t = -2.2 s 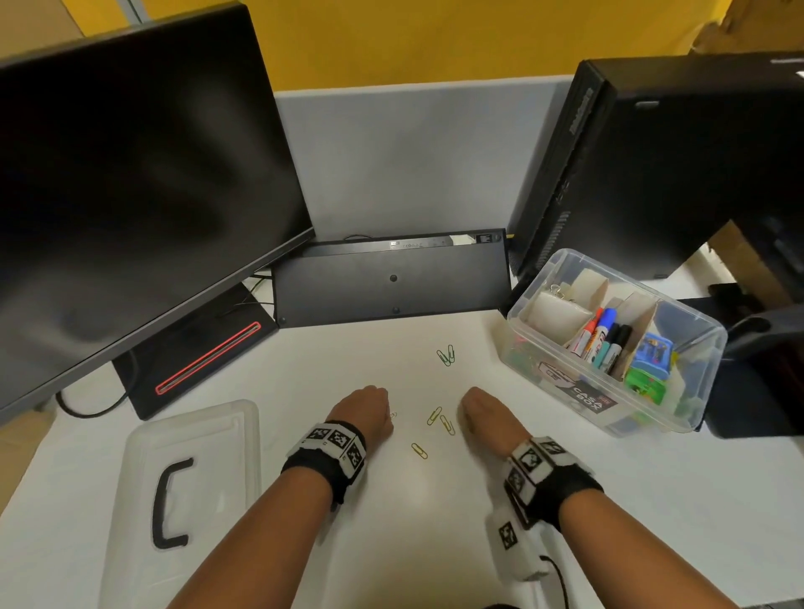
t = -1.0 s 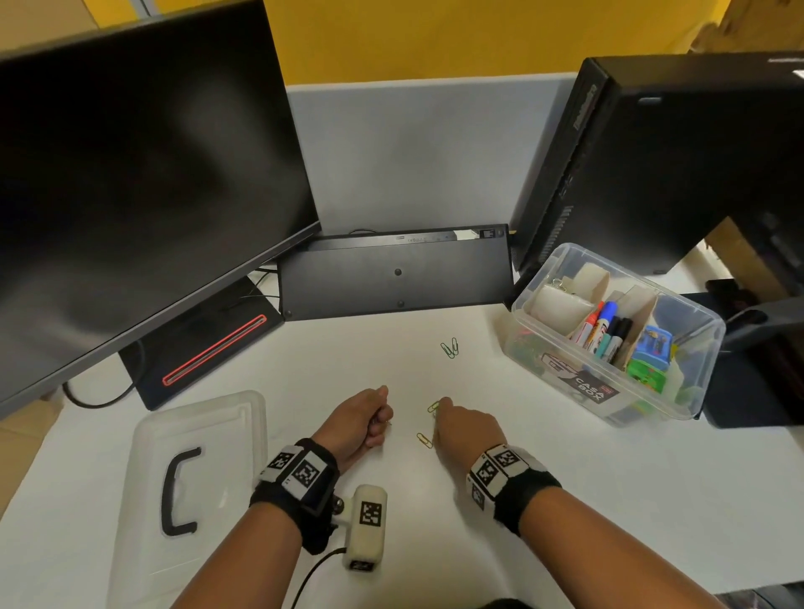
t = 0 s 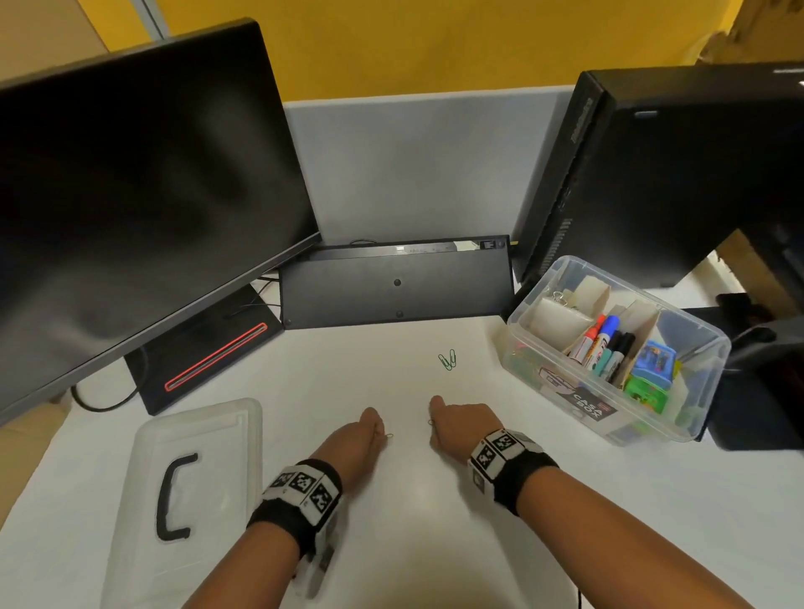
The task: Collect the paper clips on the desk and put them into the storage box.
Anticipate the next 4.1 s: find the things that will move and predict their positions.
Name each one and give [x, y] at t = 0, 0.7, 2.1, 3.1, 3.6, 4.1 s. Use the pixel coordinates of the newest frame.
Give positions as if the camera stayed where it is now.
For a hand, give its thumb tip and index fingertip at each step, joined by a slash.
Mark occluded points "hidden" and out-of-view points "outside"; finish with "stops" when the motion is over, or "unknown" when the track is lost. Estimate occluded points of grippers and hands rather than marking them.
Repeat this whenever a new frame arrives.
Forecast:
yellow paper clip: [388, 436] [368, 401] [367, 393] [423, 387] hidden hidden
pair of green paper clips: [447, 360] [447, 360] [549, 304] hidden hidden hidden
left hand: [381, 434]/[376, 439] [362, 398]/[359, 406] [365, 396]/[363, 405] [421, 385]/[416, 396] [566, 337]/[566, 316] [543, 348]/[540, 344]
right hand: [442, 420]/[439, 410] [463, 361]/[461, 363] [555, 312]/[559, 307] [620, 326]/[605, 313] [666, 360]/[700, 322] [663, 358]/[693, 324]

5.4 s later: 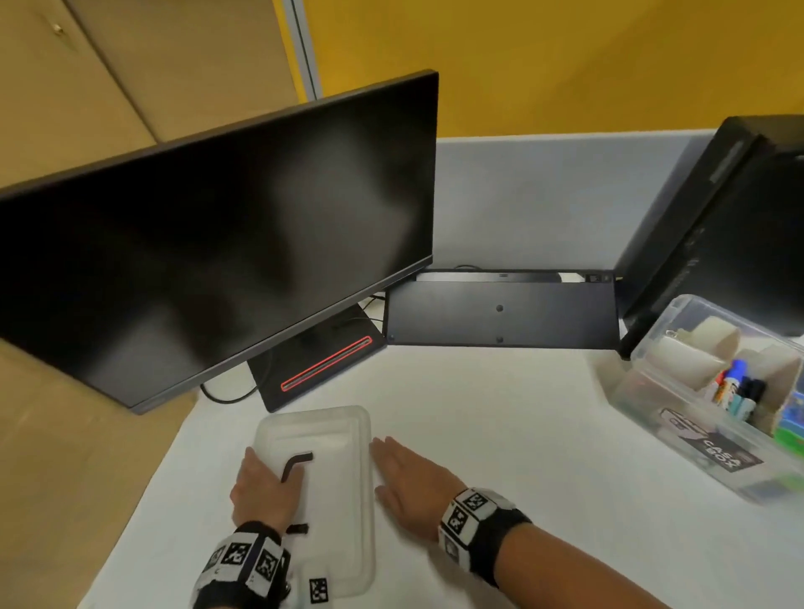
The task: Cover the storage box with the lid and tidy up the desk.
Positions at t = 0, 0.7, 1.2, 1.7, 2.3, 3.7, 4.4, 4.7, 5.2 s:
clear storage box with stationery: [721, 397] [721, 397] [721, 397] [721, 397] [683, 401] [681, 395] [680, 393] [678, 389] [675, 383]
clear lid with black handle: [314, 500] [373, 432] [644, 337] outside [793, 373] [780, 366] [777, 367] [781, 357] [777, 343]
left hand: [300, 467]/[263, 463] [356, 374]/[363, 340] [500, 346]/[484, 301] [667, 335]/[669, 310] [622, 364]/[605, 341] [667, 385]/[607, 337] [670, 383]/[622, 331] [672, 379]/[622, 327] [668, 374]/[615, 322]
right hand: [380, 486]/[376, 440] [425, 362]/[429, 349] [713, 360]/[729, 330] outside [792, 384]/[787, 348] [734, 369]/[776, 340] [727, 367]/[766, 370] [726, 358]/[784, 352] [735, 352]/[774, 332]

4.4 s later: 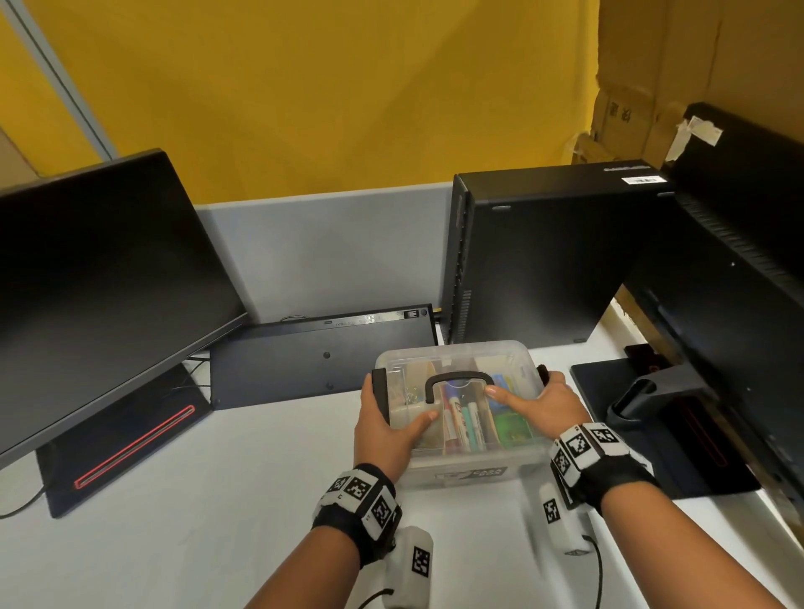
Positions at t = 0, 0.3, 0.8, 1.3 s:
right hand: [487, 389]/[537, 382] [490, 380]/[541, 365] [495, 374]/[531, 350] [503, 387]/[526, 357]

